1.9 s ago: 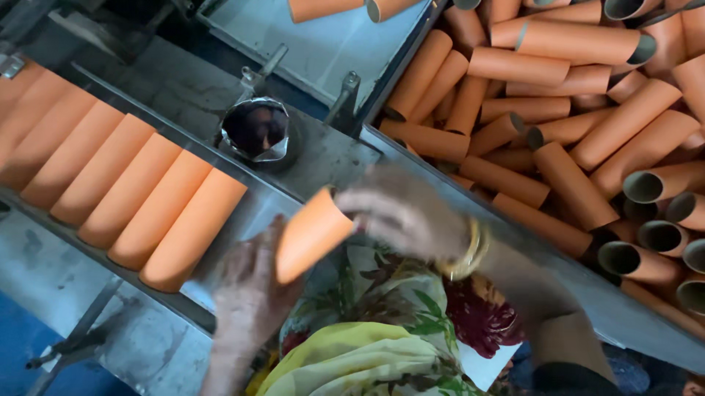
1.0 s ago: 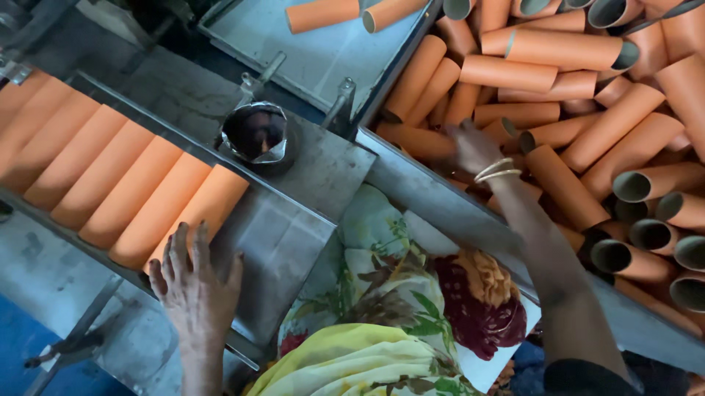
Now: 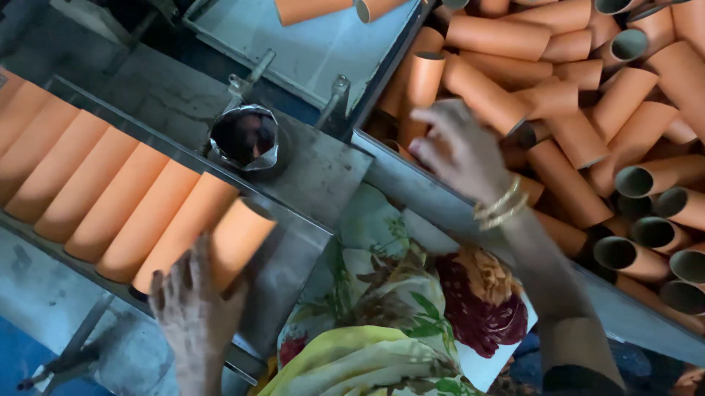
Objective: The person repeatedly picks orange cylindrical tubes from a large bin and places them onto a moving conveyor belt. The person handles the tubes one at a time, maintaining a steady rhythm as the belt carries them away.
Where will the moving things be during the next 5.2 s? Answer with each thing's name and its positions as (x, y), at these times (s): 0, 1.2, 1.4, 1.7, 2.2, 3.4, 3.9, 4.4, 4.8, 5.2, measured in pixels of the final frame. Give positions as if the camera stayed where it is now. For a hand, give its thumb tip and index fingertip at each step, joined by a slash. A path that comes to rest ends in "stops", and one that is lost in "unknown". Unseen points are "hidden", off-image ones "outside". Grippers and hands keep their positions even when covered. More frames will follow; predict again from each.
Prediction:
orange cardboard tube: (237, 244) (184, 208) (180, 218) (128, 219) stops
orange cardboard tube: hidden (409, 66) (409, 66) (399, 92) (443, 84) (192, 258) (176, 258) (169, 247) (161, 229) (161, 229)
orange cardboard tube: hidden (400, 125) (400, 125) (402, 132) (447, 116) hidden (259, 250) (229, 243) (187, 241) (187, 241)
orange cardboard tube: hidden hidden hidden (458, 152) (458, 152) (458, 152) (463, 147) (477, 122) (320, 269) (245, 249)
left hand: (243, 277)/(200, 234) (229, 270)/(192, 243) (228, 272)/(193, 244) (226, 269)/(190, 245) (221, 269)/(185, 246) (220, 279)/(161, 252) (262, 287)/(222, 250) (246, 276)/(205, 237) (313, 295)/(286, 240) (244, 282)/(215, 238)
right hand: (415, 145)/(420, 117) (434, 80)/(447, 48) (408, 109)/(423, 74) (396, 131)/(409, 94) (490, 88)/(493, 82) (294, 136)/(288, 114) (465, 126)/(455, 100) (495, 138)/(500, 139) (366, 279)/(363, 270) (519, 146)/(536, 113)

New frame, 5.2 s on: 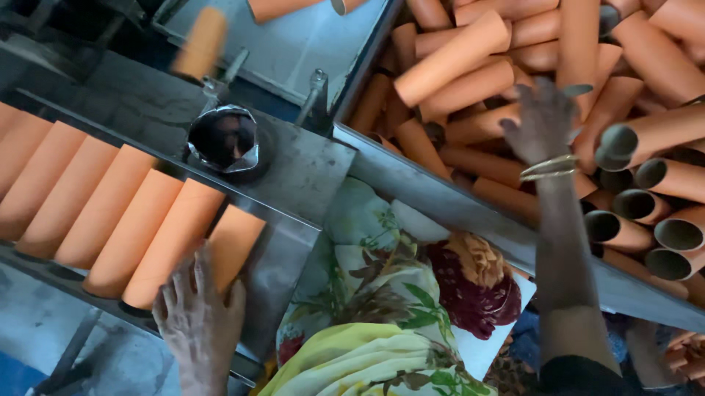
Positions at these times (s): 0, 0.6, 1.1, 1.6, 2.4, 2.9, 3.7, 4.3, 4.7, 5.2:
orange cardboard tube: (231, 247) (216, 242) (75, 215) stops
orange cardboard tube: (485, 124) (495, 115) (323, 257) (217, 246) (107, 234) stops
orange cardboard tube: hidden (460, 91) (460, 91) (469, 88) (321, 257) (224, 254) (142, 251) stops
orange cardboard tube: hidden (423, 147) (423, 147) (423, 147) (423, 147) (424, 147) (401, 128) (222, 249) (217, 250) (77, 243)
orange cardboard tube: hidden (370, 104) (370, 104) (370, 104) (370, 104) (370, 104) (370, 104) (370, 104) (379, 98) (365, 186)
left hand: (235, 281)/(201, 240) (242, 273)/(199, 240) (311, 283)/(283, 233) (226, 283)/(185, 253) (313, 285)/(275, 239) (235, 286)/(189, 250) (282, 278)/(234, 241) (234, 283)/(182, 247) (225, 281)/(183, 252) (302, 288)/(254, 248)
right hand: (503, 122)/(517, 88) (504, 130)/(534, 93) (361, 274)/(333, 220) (430, 101)/(422, 92) (376, 258)/(378, 248) (407, 140)/(401, 128) (452, 161)/(462, 161) (401, 123)/(378, 113) (397, 114)/(394, 109) (426, 204)/(432, 202)

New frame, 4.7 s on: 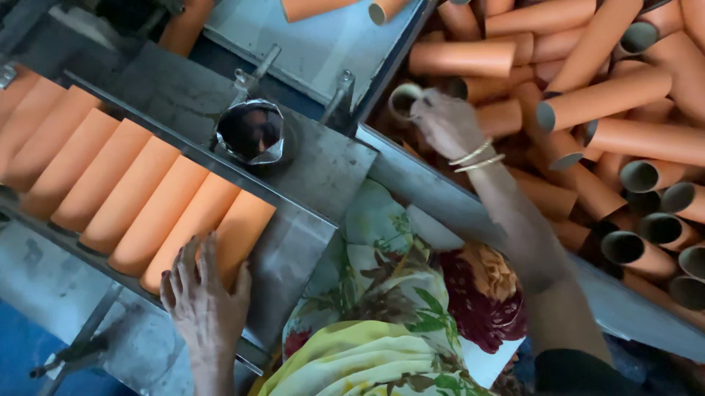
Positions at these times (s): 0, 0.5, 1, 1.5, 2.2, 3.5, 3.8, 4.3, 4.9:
orange cardboard tube: (240, 234) (116, 212) stops
orange cardboard tube: (409, 105) (393, 184) (245, 249) (238, 254) (189, 238) (116, 213) stops
orange cardboard tube: hidden hidden hidden hidden hidden (137, 245) (158, 240) (182, 222) (153, 213)
orange cardboard tube: hidden hidden hidden hidden (433, 126) (208, 272) (197, 253) (219, 242) (181, 230)
orange cardboard tube: hidden hidden hidden hidden hidden (412, 138) (412, 138) (426, 120) (356, 152)
left hand: (244, 266)/(208, 233) (319, 280)/(279, 235) (251, 279)/(209, 239) (242, 277)/(202, 251) (242, 269)/(199, 241) (243, 281)/(171, 246) (244, 266)/(184, 218) (246, 267)/(189, 224) (272, 270)/(226, 236)
right hand: (424, 121)/(421, 116) (451, 209)/(456, 207) (460, 84)/(479, 53) (524, 60)/(555, 58) (466, 107)/(477, 98) (265, 196)/(264, 180) (253, 198)/(240, 171) (447, 132)/(456, 96) (404, 198)/(417, 148)

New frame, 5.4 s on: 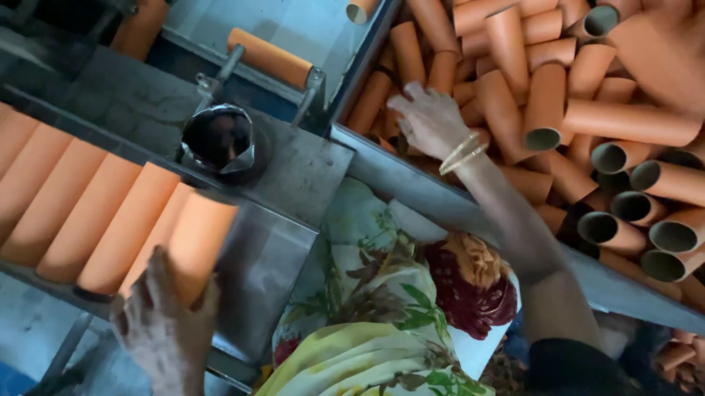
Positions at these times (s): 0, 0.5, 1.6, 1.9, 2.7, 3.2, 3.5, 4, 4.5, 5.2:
orange cardboard tube: (201, 244) (211, 249) (148, 247) stops
orange cardboard tube: (441, 77) (431, 95) (225, 253) (212, 249) (171, 247) (160, 251) (101, 236) stops
orange cardboard tube: hidden hidden (504, 68) (504, 68) (534, 53) (553, 60) (338, 171) (186, 230) (191, 221) (182, 226)
orange cardboard tube: hidden (535, 93) (535, 93) (535, 93) (529, 94) (537, 110) (377, 221) (233, 248) (230, 245) (221, 253)
orange cardboard tube: hidden hidden (407, 92) (407, 92) (407, 92) (407, 92) (407, 92) (407, 92) (407, 92) (402, 107)
left hand: (215, 279)/(155, 247) (212, 277)/(168, 254) (229, 281)/(179, 243) (211, 276)/(171, 249) (214, 273)/(168, 243) (209, 270)/(163, 244) (204, 271)/(155, 252) (246, 279)/(179, 232) (239, 279)/(169, 232) (234, 275)/(155, 240)
right hand: (403, 122)/(396, 106) (420, 134)/(422, 129) (492, 146)/(473, 119) (510, 124)/(507, 111) (542, 69)/(541, 58) (583, 117)/(583, 101) (420, 216)/(421, 180) (261, 210)/(236, 196) (429, 92)/(410, 64) (446, 98)/(440, 92)

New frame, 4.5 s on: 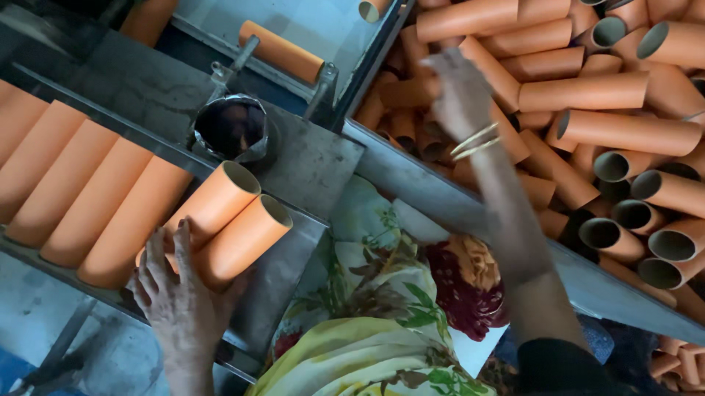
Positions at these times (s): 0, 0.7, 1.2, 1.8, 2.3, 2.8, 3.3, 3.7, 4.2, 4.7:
orange cardboard tube: (204, 212) (195, 218) (188, 223) (175, 220) (95, 227) (47, 216) stops
orange cardboard tube: (242, 239) (233, 246) (226, 248) (217, 244) (148, 236) (87, 243) stops
orange cardboard tube: hidden hidden hidden (513, 54) (223, 264) (193, 214) (176, 220) (122, 231) (121, 207) (133, 208)
orange cardboard tube: (408, 92) (416, 108) (474, 132) (492, 90) (291, 260) (225, 242) (221, 242) (205, 232) (186, 226) (170, 236)
orange cardboard tube: hidden hidden hidden hidden hidden (486, 79) (476, 69) (470, 102) (275, 223) (203, 260)
left hand: (247, 273)/(180, 222) (242, 269)/(166, 230) (233, 276)/(156, 241) (229, 263)/(155, 231) (168, 266)/(103, 237) (235, 273)/(173, 220) (232, 275)/(161, 221) (209, 271)/(136, 213) (173, 229)/(103, 192) (142, 227)/(92, 193)
right hand: (444, 95)/(428, 66) (460, 102)/(455, 95) (525, 109)/(513, 110) (558, 86)/(556, 72) (326, 229)/(315, 215) (256, 192)/(239, 172) (457, 96)/(451, 81) (485, 90)/(498, 73) (347, 211)/(337, 208) (256, 225)/(251, 195)

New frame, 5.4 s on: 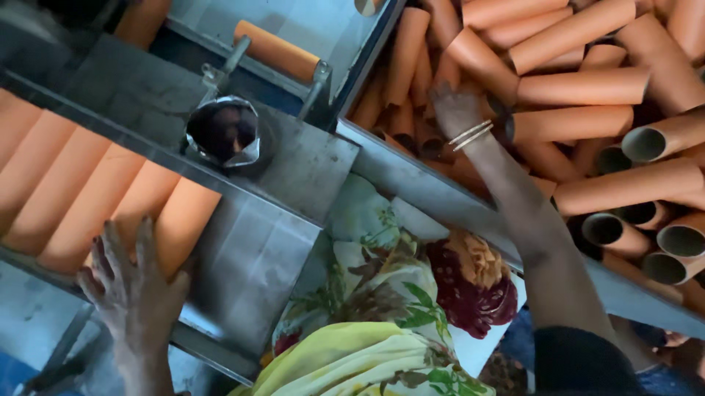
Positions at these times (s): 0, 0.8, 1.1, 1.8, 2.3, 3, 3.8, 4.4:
orange cardboard tube: (134, 211) (152, 213) stops
orange cardboard tube: (185, 225) (226, 228) stops
orange cardboard tube: (445, 82) (399, 190) (300, 236) (188, 226) (171, 234) stops
orange cardboard tube: hidden (601, 81) (601, 81) (533, 100) (533, 90) (218, 233) (163, 228) (163, 228)
orange cardboard tube: hidden hidden hidden (498, 137) (489, 148) (388, 207) (299, 234) (182, 221)
left hand: (185, 273)/(142, 216) (301, 270)/(282, 225) (275, 275)/(256, 222) (187, 271)/(155, 245) (234, 267)/(200, 236) (214, 275)/(173, 224) (296, 275)/(264, 214) (189, 262)/(147, 230)
right hand: (431, 111)/(432, 90) (408, 199)/(402, 175) (488, 127)/(503, 112) (535, 121)/(550, 112) (533, 131)/(543, 132) (433, 222)/(429, 217) (349, 234)/(339, 215) (467, 94)/(459, 65)

